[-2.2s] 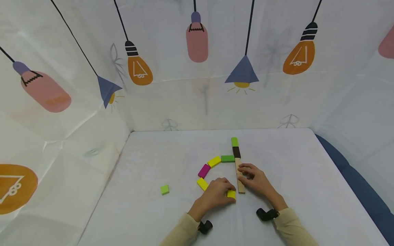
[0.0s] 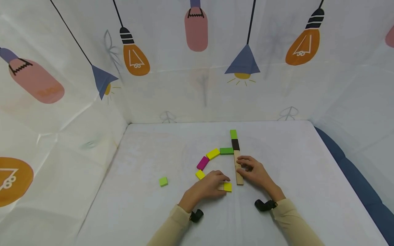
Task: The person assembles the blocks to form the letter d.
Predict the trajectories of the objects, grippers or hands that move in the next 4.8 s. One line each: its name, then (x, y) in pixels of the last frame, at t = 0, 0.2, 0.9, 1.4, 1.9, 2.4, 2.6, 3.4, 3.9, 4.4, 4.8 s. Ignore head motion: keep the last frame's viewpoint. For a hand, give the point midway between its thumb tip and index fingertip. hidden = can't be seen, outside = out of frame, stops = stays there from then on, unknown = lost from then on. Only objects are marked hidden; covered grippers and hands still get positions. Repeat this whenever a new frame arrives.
small light green square block: (163, 181) (163, 181) (163, 181) (163, 181) (163, 181) (164, 180) (166, 179) (170, 179) (174, 178) (178, 177) (186, 175)
left hand: (230, 190) (226, 188) (202, 177) (182, 175) (166, 179) (166, 181) (166, 182) (172, 183) (176, 181) (180, 180) (188, 178)

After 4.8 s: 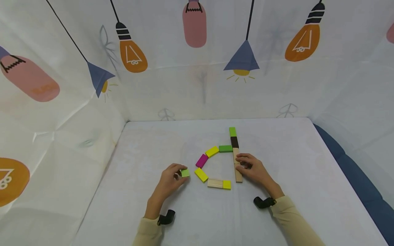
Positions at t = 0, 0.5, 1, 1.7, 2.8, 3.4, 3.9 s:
small light green square block: (185, 173) (198, 172) (214, 174) (228, 179) (236, 185) stops
left hand: (187, 176) (201, 175) (218, 177) (232, 182) (239, 188) (238, 188) unknown

